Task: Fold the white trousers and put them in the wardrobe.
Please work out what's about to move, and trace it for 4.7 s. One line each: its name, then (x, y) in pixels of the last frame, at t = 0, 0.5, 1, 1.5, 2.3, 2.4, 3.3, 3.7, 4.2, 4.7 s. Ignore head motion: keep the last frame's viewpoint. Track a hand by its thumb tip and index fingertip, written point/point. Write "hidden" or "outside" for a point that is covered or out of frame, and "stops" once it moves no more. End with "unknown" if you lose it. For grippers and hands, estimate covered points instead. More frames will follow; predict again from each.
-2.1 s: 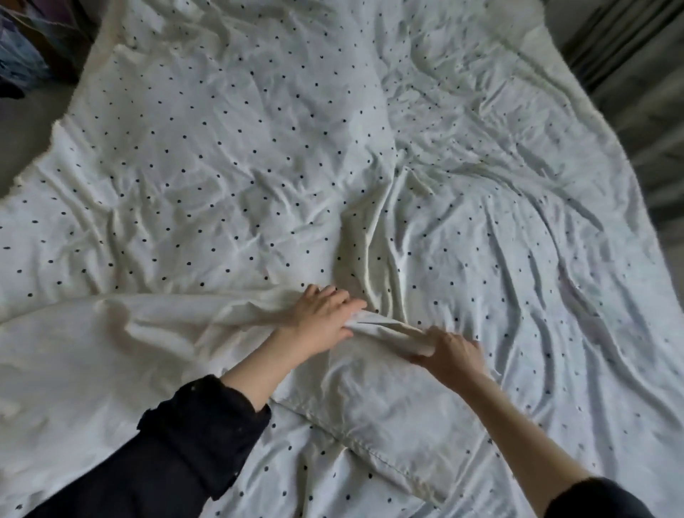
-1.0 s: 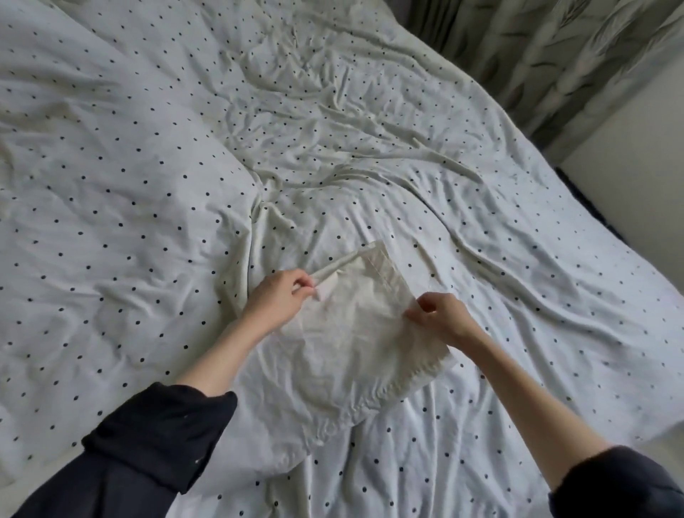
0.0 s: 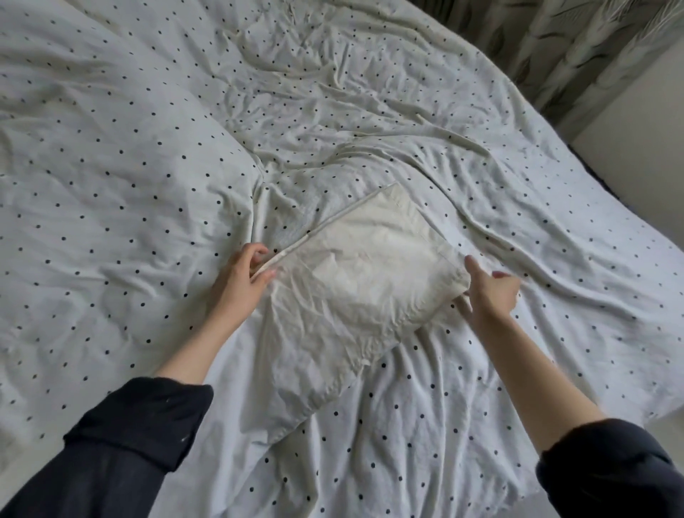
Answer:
white trousers: (310, 331) (279, 346) (222, 388) (141, 467) outside outside (105, 499) (174, 446) (180, 443) (209, 424)
left hand: (274, 272)/(267, 256) (239, 286)/(231, 296) (156, 350)/(143, 336) outside outside outside outside outside outside (95, 502)/(59, 461)
right hand: (465, 259)/(476, 274) (447, 260)/(450, 270) (419, 301)/(436, 300) (201, 431)/(219, 382) outside outside (120, 481)/(127, 470) (116, 515)/(99, 493) outside/(107, 471) (164, 432)/(155, 445)

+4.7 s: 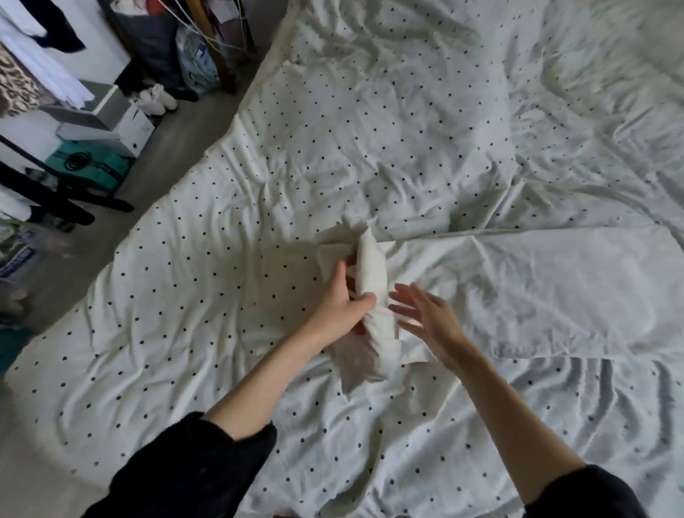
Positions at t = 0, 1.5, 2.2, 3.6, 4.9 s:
white trousers: (470, 297) (649, 273) (644, 284) outside hidden
left hand: (372, 289)/(354, 253) (585, 256)/(570, 231) (543, 270)/(517, 274) (657, 273)/(603, 256) unknown
right hand: (407, 285)/(391, 289) (634, 266)/(618, 264) (648, 288)/(652, 275) outside unknown

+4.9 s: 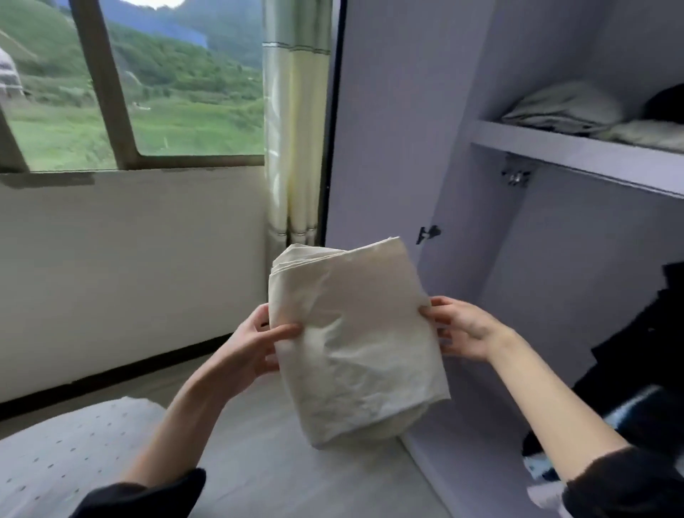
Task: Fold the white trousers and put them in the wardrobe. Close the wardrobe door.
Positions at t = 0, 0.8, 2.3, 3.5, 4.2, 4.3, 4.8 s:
white trousers: (358, 340) (586, 131) outside outside stops
wardrobe door with long black handle: (390, 139) (390, 139) (390, 139) (390, 139) (334, 115) (335, 114) (387, 118)
left hand: (305, 333)/(296, 311) (541, 96)/(543, 93) outside (428, 186)/(445, 180) (323, 123)/(328, 102) (320, 123)/(330, 102) (399, 148)/(411, 113)
right hand: (417, 314)/(418, 310) (672, 125)/(676, 121) outside (481, 224)/(482, 219) (335, 167)/(351, 155) (334, 169)/(349, 156) (400, 187)/(419, 180)

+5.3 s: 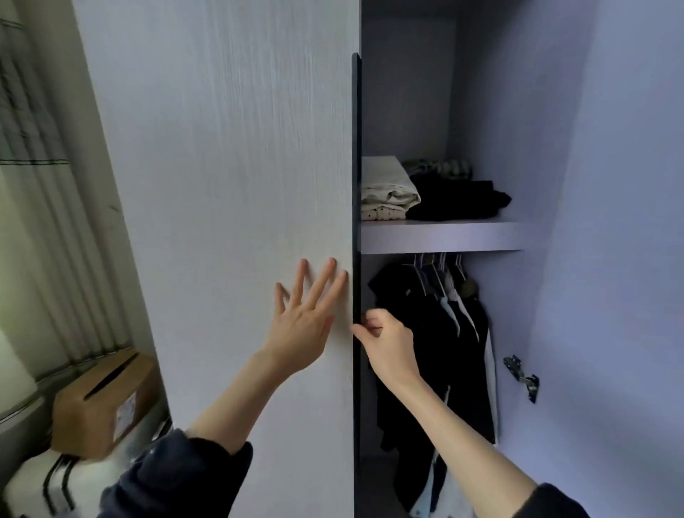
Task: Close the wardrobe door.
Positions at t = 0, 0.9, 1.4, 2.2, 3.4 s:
wardrobe door with long black handle: (240, 256) (241, 256) (258, 271) stops
plain wardrobe door without handle: (620, 267) (620, 267) (620, 267) (570, 277) (478, 217)
left hand: (329, 311)/(336, 268) (327, 314)/(335, 276) (488, 384)/(502, 330) outside (379, 241)/(346, 196)
right hand: (350, 324)/(357, 316) (386, 314)/(381, 303) (651, 400)/(635, 362) outside (392, 283)/(399, 232)

